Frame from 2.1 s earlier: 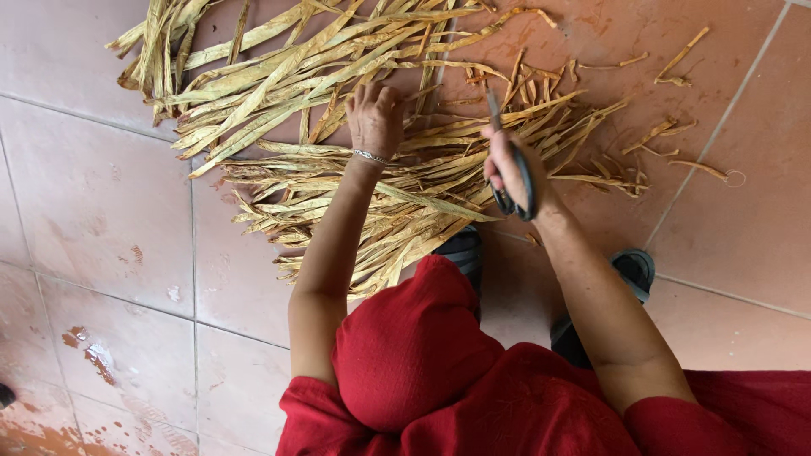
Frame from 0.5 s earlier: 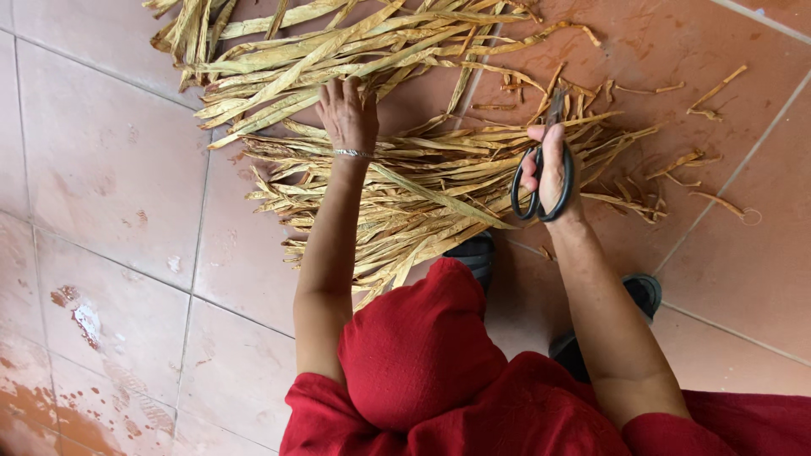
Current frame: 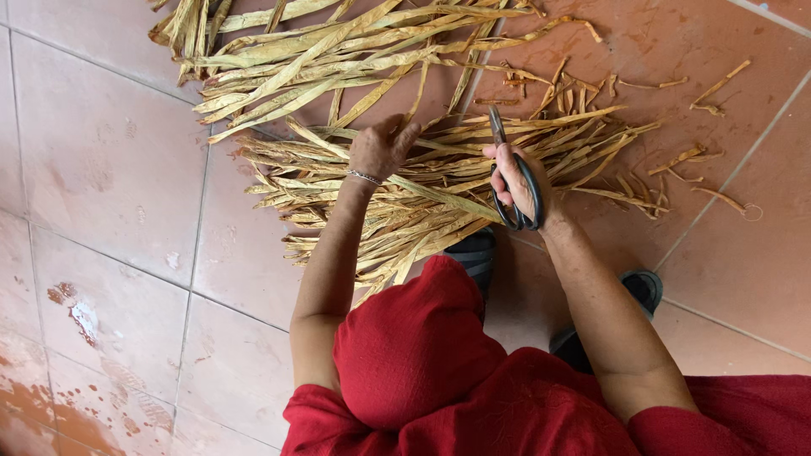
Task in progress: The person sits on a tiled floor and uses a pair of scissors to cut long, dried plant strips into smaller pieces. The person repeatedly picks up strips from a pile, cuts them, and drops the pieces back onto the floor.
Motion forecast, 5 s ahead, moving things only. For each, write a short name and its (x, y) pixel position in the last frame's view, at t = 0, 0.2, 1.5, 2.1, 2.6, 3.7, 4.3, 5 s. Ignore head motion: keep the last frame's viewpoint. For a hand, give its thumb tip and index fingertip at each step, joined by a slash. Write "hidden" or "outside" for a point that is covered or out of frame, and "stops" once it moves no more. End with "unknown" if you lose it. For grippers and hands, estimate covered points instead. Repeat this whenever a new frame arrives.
black-handled scissors: (511, 167) (503, 176) (568, 163) (745, 126) (794, 180) (617, 158) (564, 185) (621, 160)
long golden dried strip: hidden (437, 122) (519, 112) (577, 108) (702, 140) hidden hidden hidden
left hand: (412, 127)/(403, 120) (417, 119)/(419, 109) (494, 127)/(495, 120) (451, 145)/(447, 99) (560, 150)/(571, 91) (489, 146)/(490, 132) (510, 140)/(513, 138) (496, 146)/(502, 145)
right hand: (504, 147)/(486, 154) (494, 154)/(477, 165) (579, 145)/(548, 138) (707, 106)/(743, 90) (780, 155)/outside (612, 140)/(596, 131) (544, 171)/(549, 154) (635, 138)/(596, 141)

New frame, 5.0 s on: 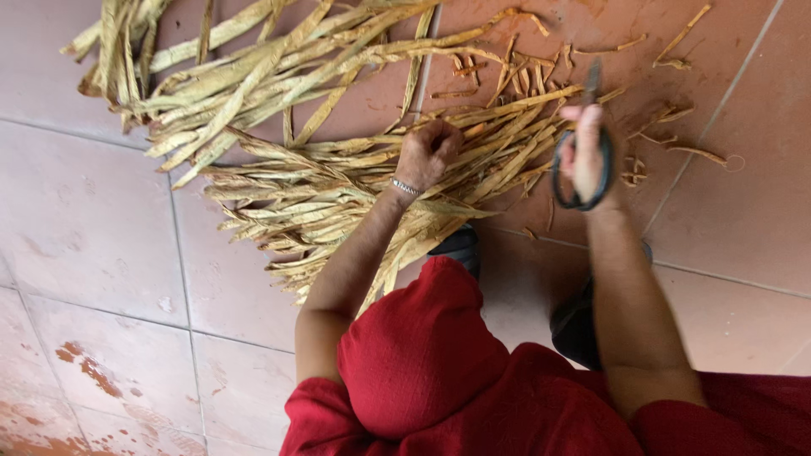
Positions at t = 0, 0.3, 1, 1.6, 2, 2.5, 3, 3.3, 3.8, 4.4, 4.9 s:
black-handled scissors: (585, 137) (600, 134) (527, 139) (549, 128) (540, 138) (524, 137) (571, 124) (523, 137) (467, 135) (532, 119) (520, 126)
pale dried plant strip: (387, 51) (387, 51) (388, 65) (354, 75) (354, 75) (354, 75) (354, 75) (354, 75) hidden hidden hidden
left hand: (457, 139)/(463, 137) (465, 93)/(467, 81) (479, 72)/(476, 67) (476, 112)/(476, 99) (461, 76)/(462, 64) (459, 99)/(459, 93) (431, 56)/(430, 46) (416, 53)/(413, 47) (418, 94)/(414, 87) (405, 43)/(408, 27) (412, 43)/(416, 37)
right hand: (594, 115)/(558, 118) (617, 107)/(580, 106) (512, 121)/(508, 109) (552, 105)/(527, 111) (538, 117)/(521, 119) (505, 116)/(503, 119) (571, 96)/(550, 100) (514, 121)/(497, 117) (449, 113)/(445, 129) (538, 90)/(509, 101) (513, 103)/(494, 103)

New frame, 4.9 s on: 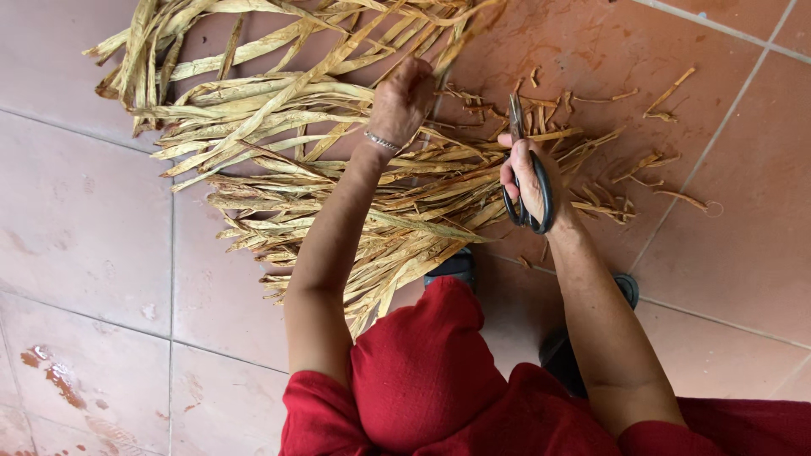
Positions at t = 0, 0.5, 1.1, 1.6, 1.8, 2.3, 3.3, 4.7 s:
black-handled scissors: (525, 162) (491, 166) (549, 151) (528, 166) (512, 164) (502, 146) (484, 116) (495, 152)
left hand: (428, 79)/(431, 74) (418, 127)/(424, 121) (437, 164)/(433, 153) (426, 93)/(420, 86) (422, 100)/(418, 96) (421, 112)/(418, 107) (402, 59)/(406, 54) (328, 161)/(323, 151)
right hand: (521, 141)/(501, 140) (496, 146)/(468, 141) (564, 126)/(525, 127) (540, 141)/(506, 141) (509, 139)/(490, 138) (493, 123)/(477, 131) (464, 102)/(458, 90) (472, 140)/(474, 152)

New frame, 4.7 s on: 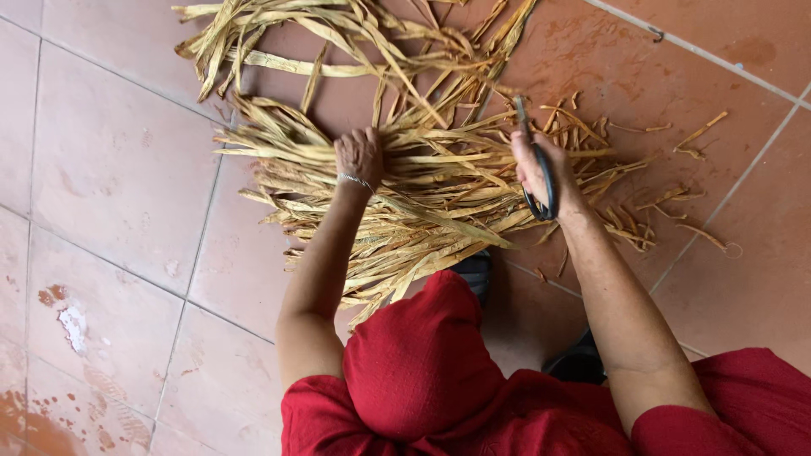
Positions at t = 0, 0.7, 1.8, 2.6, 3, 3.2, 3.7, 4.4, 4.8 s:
black-handled scissors: (533, 158) (503, 229) (501, 229) (504, 190) (484, 190) (487, 185) (525, 161) (527, 154) (532, 156)
tangled bunch of dried plant strips: (310, 25) (306, 67) (300, 49) (300, 75) stops
left hand: (371, 150)/(368, 141) (364, 168)/(362, 111) (334, 60)/(304, 15) (441, 140)/(439, 137) (447, 147)/(441, 144) (446, 145)/(440, 142) (434, 100)/(428, 99) (457, 115)/(456, 112) (469, 132)/(465, 126)
right hand: (514, 144)/(512, 157) (473, 230)/(489, 222) (473, 231)/(486, 216) (478, 187)/(486, 166) (456, 181)/(473, 165) (463, 172)/(473, 165) (499, 150)/(518, 133) (512, 137)/(508, 128) (521, 133)/(509, 132)

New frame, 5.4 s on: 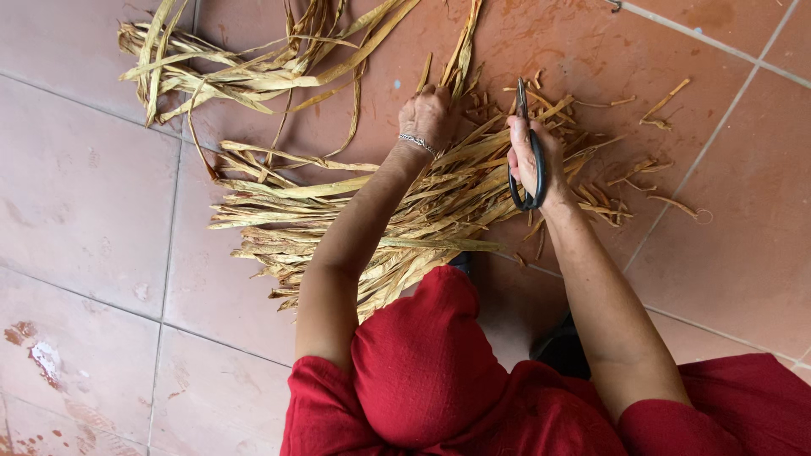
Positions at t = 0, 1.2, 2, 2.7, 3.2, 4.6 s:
black-handled scissors: (526, 146) (451, 216) (562, 164) (550, 150) (554, 158) (545, 110)
right hand: (516, 119)/(505, 128) (429, 206)/(450, 171) (530, 158)/(533, 157) (523, 133)/(531, 139) (535, 151)/(531, 136) (536, 85)/(523, 88)

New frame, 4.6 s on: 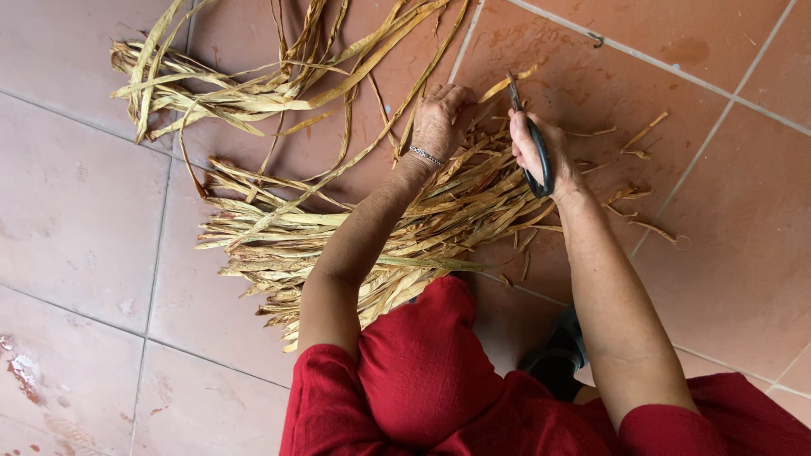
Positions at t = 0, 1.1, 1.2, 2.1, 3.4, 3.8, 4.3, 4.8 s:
black-handled scissors: (527, 137) (536, 138) (535, 143) (528, 161) (514, 162) (466, 190) (446, 190) (451, 192)
left hand: (474, 109)/(472, 100) (448, 93)/(447, 94) (450, 113)/(450, 111) (451, 144)/(447, 136) (363, 127)/(351, 120) (338, 117)/(325, 105) (387, 162)/(386, 158) (396, 163)/(393, 159)
right hand: (518, 114)/(506, 114) (541, 118)/(518, 118) (540, 120)/(515, 120) (538, 129)/(503, 145) (512, 136)/(494, 142) (454, 172)/(445, 175) (438, 181)/(423, 173) (432, 184)/(425, 181)

